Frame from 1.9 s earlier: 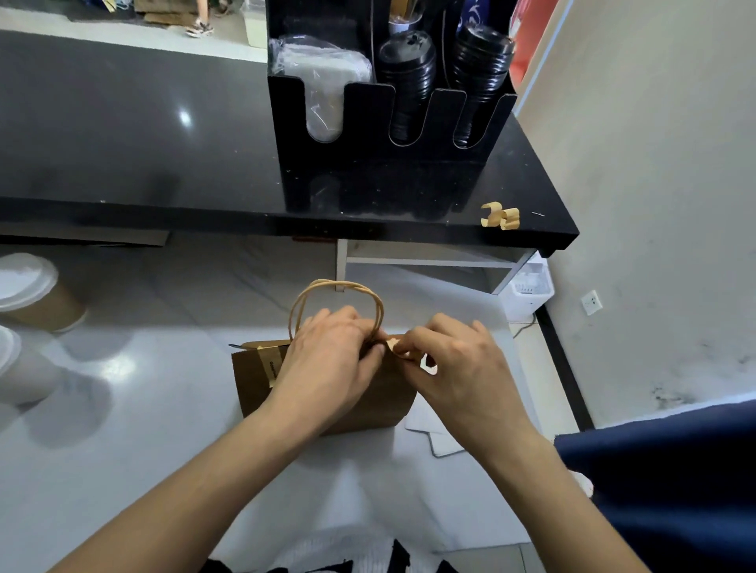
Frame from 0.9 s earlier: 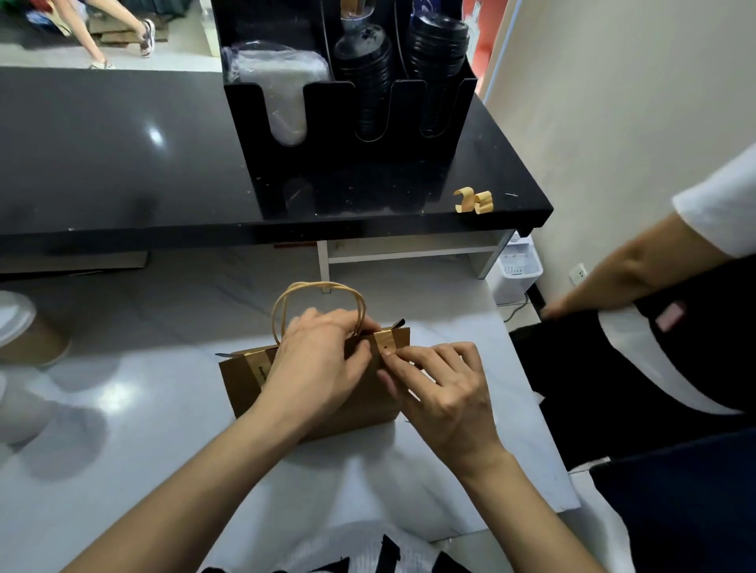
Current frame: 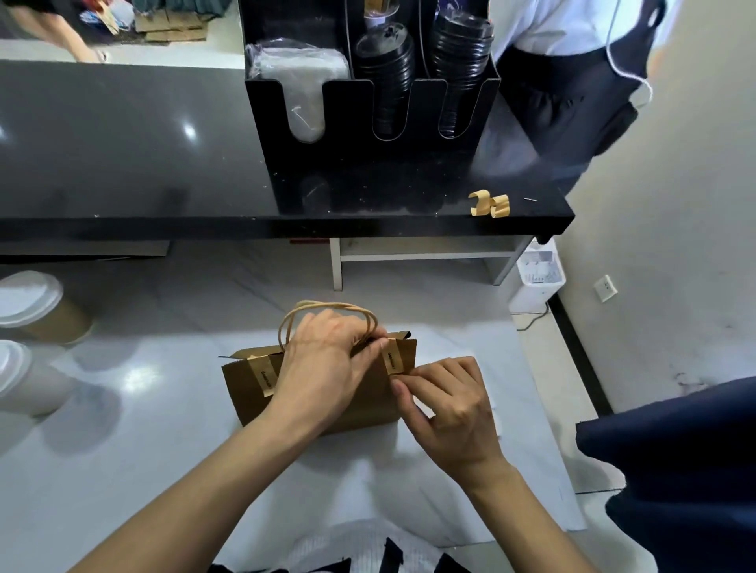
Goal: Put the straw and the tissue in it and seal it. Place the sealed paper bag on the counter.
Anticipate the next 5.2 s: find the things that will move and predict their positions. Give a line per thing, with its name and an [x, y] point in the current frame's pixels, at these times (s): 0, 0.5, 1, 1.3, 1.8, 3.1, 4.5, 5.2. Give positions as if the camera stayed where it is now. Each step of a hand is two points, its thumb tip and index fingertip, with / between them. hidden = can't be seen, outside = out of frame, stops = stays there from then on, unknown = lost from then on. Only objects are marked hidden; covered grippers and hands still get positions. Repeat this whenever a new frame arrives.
brown paper bag with sealing stickers: [337, 390] [336, 395] [336, 400] [332, 399] [327, 393] [266, 424] outside hidden
left hand: [387, 338]/[385, 331] [385, 346]/[384, 337] [377, 354]/[377, 339] [343, 367]/[346, 327] [248, 407]/[210, 356] [212, 489]/[126, 436] unknown
right hand: [400, 377]/[403, 383] [394, 354]/[397, 345] [392, 356]/[396, 351] [398, 357]/[395, 339] [398, 374]/[404, 324] [330, 455]/[352, 359] outside outside

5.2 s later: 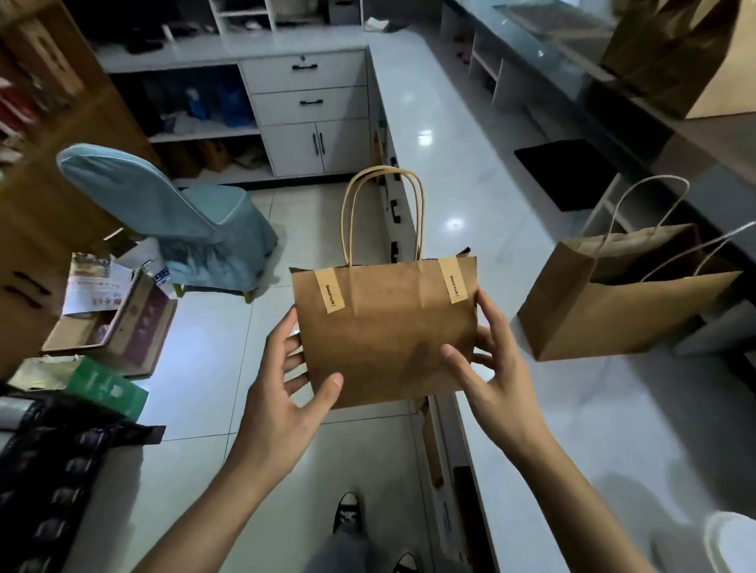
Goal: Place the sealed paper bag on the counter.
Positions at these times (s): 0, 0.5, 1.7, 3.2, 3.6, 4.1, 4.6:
brown paper bag with sealing stickers: [387, 331] [388, 228] [490, 102] [715, 116] [740, 115] outside outside
left hand: [343, 378]/[298, 309] [347, 245]/[319, 197] [457, 100]/[449, 40] [693, 89]/[718, 19] [726, 91]/outside outside outside
right hand: [447, 349]/[479, 288] [434, 222]/[464, 183] [547, 70]/[577, 30] outside outside outside outside

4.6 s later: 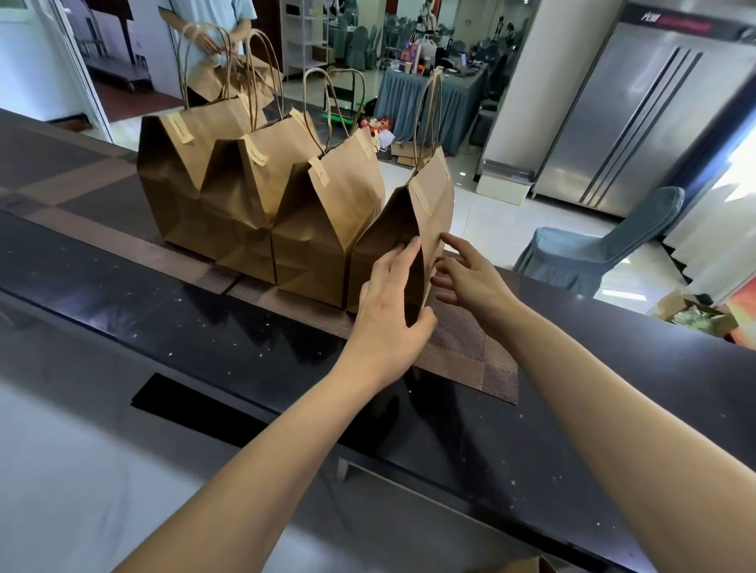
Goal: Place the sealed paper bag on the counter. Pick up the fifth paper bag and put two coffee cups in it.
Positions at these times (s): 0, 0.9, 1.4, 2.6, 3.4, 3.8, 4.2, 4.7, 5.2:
brown paper bag with sealing stickers: [402, 236] [411, 275] stops
left hand: [432, 308]/[416, 241] [491, 395]/[490, 318] [585, 515]/[618, 443] outside outside outside unknown
right hand: [445, 265]/[440, 237] [544, 333]/[543, 292] [717, 452]/[723, 397] outside outside outside unknown

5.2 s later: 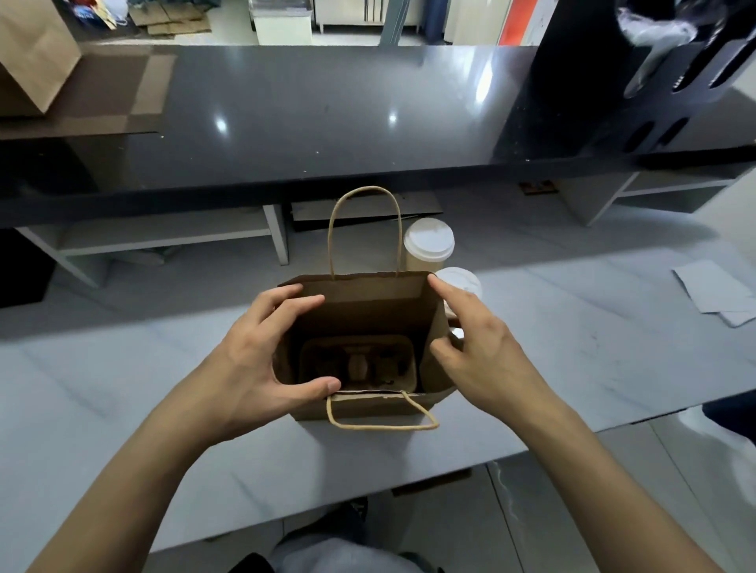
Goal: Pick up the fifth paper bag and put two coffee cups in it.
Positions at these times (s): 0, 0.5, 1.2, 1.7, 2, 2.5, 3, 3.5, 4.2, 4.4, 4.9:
open brown paper bag with cup tray: [364, 347] [350, 298] [355, 291] [353, 290] [353, 288] [339, 296] [345, 291] stops
white lidded coffee cup: [461, 287] [461, 287] [461, 287] [458, 282] [477, 205] [363, 263] [309, 314] [304, 331] [301, 329] [302, 328] [313, 315]
left hand: [335, 391]/[326, 300] [328, 334]/[304, 255] [334, 339]/[305, 249] [335, 343]/[304, 245] [335, 337]/[305, 243] [334, 343]/[298, 241] [334, 345]/[293, 239] [334, 343]/[295, 242] stops
right hand: [438, 335]/[430, 274] [414, 283]/[399, 228] [443, 304]/[459, 253] [449, 296]/[468, 246] [466, 231]/[497, 150] [385, 304]/[346, 215] [321, 340]/[278, 276] [319, 341]/[275, 298] [321, 329]/[274, 297] [320, 336]/[278, 299] [349, 273]/[332, 262]

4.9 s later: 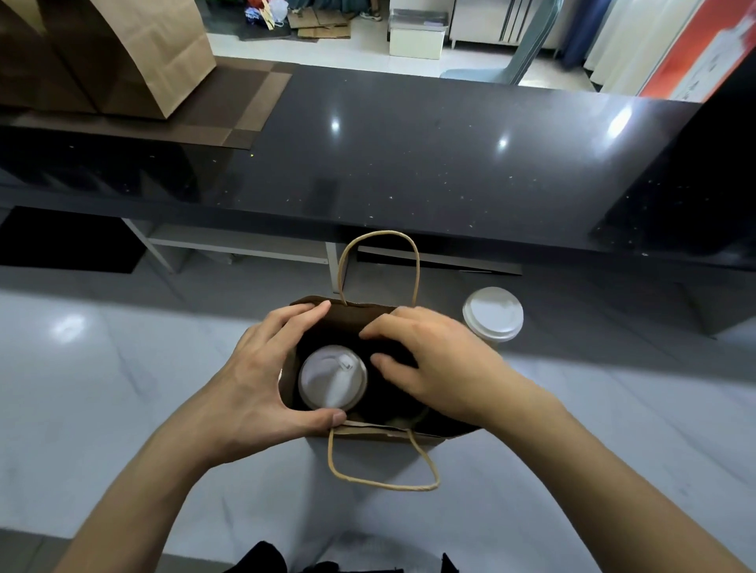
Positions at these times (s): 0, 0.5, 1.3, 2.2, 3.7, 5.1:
open brown paper bag with cup tray: [372, 371] [377, 371] [377, 372] [367, 379] [363, 377] [404, 428]
brown coffee cup with white lid: [491, 315] [488, 317] [499, 299] [412, 357] [397, 381] outside
left hand: [342, 426]/[332, 305] [342, 431]/[331, 307] [342, 427]/[332, 307] [338, 430]/[329, 311] [338, 437]/[328, 315] [348, 474]/[375, 346]
right hand: [380, 350]/[366, 329] [480, 317]/[505, 286] [476, 302]/[516, 256] [383, 427]/[383, 306] [404, 393]/[390, 341] [516, 440]/[514, 381]

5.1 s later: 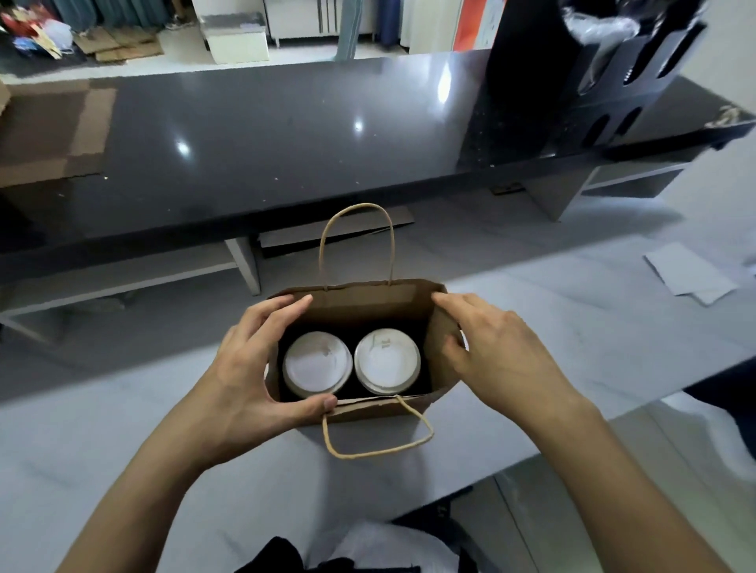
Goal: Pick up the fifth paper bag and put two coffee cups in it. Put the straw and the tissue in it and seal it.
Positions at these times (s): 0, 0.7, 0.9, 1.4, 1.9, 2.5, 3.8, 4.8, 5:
open brown paper bag with cup tray: [364, 352] [582, 389] [666, 401] outside outside [728, 237] outside hidden hidden
left hand: [332, 410]/[312, 299] [558, 448]/[538, 327] [649, 460]/[614, 337] outside/[742, 319] outside/[722, 242] [732, 270]/[688, 201] [742, 211]/[708, 176] outside outside
right hand: [452, 329]/[435, 287] [663, 385]/[644, 332] [736, 393]/[709, 338] outside outside outside/[739, 207] outside/[747, 158] outside outside

